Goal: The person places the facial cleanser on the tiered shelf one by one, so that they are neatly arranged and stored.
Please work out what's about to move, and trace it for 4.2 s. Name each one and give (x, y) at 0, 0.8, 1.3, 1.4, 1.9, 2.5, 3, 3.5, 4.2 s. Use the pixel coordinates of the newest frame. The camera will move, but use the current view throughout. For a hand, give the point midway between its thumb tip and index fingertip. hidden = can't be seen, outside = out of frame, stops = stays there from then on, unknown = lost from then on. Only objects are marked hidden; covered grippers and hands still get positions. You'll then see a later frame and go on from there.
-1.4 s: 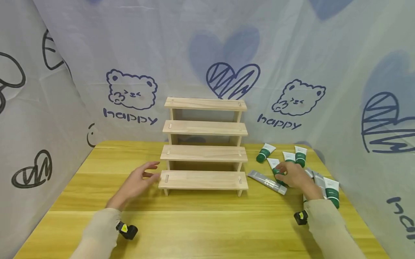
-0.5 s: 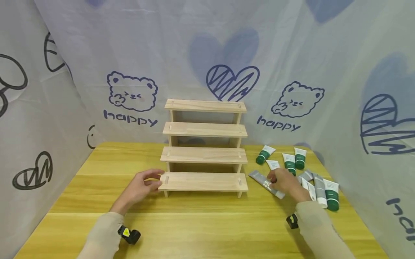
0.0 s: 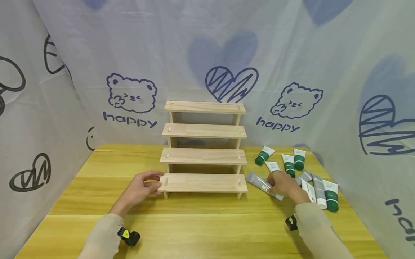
gray cleanser tube with white cap: (265, 186) (272, 164) (269, 144) (267, 141) (259, 128) (248, 113) (238, 101) (228, 94) (214, 90)
right hand: (263, 185) (268, 167) (266, 149) (266, 146) (258, 133) (247, 120) (238, 108) (228, 103) (213, 99)

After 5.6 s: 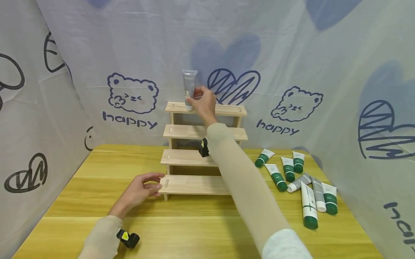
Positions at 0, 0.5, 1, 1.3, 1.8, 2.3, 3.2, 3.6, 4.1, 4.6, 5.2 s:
right hand: (190, 97) (189, 97) (189, 96) (189, 96) (205, 100) (224, 106) (263, 140) (269, 156) (275, 166) (273, 170) (272, 172)

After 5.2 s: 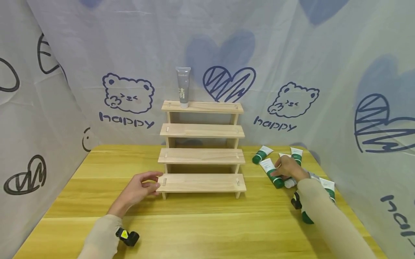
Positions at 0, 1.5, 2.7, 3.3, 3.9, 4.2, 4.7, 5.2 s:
white and green cleanser tube: (272, 173) (269, 151) (256, 114) (247, 102) (235, 92) (228, 90) (221, 88) (215, 88)
right hand: (269, 169) (266, 151) (255, 116) (246, 106) (235, 97) (228, 95) (221, 93) (216, 92)

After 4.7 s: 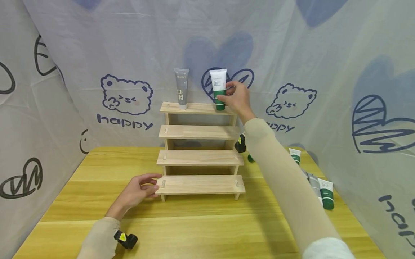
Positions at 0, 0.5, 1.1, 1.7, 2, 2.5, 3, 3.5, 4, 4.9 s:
white and green cleanser tube: (219, 89) (214, 89) (210, 91) stops
right hand: (219, 94) (215, 93) (212, 94) (211, 95) (210, 95) (211, 96) (214, 98) (231, 99) (247, 107) (269, 135)

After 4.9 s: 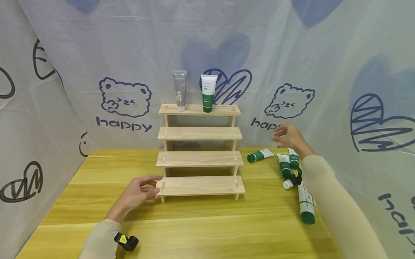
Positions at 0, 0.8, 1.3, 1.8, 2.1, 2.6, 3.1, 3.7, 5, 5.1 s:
white and green cleanser tube: (285, 166) (285, 166) (285, 166) (282, 165) (282, 165) (280, 164) (280, 164) (281, 157) (271, 129) (270, 127)
right hand: (267, 135) (278, 153) (281, 161) (281, 163) (280, 162) (277, 163) (277, 162) (279, 157) (270, 131) (269, 129)

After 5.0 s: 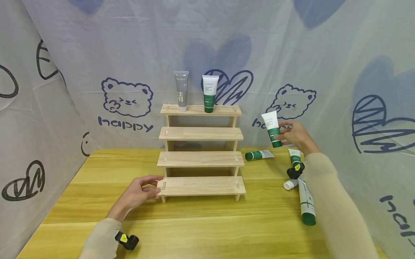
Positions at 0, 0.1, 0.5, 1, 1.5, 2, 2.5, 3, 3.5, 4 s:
white and green cleanser tube: (272, 129) (271, 127) (267, 120) (259, 108) (251, 100) (240, 95) (234, 94) stops
right hand: (271, 132) (270, 130) (266, 121) (259, 112) (251, 105) (241, 100) (235, 100) stops

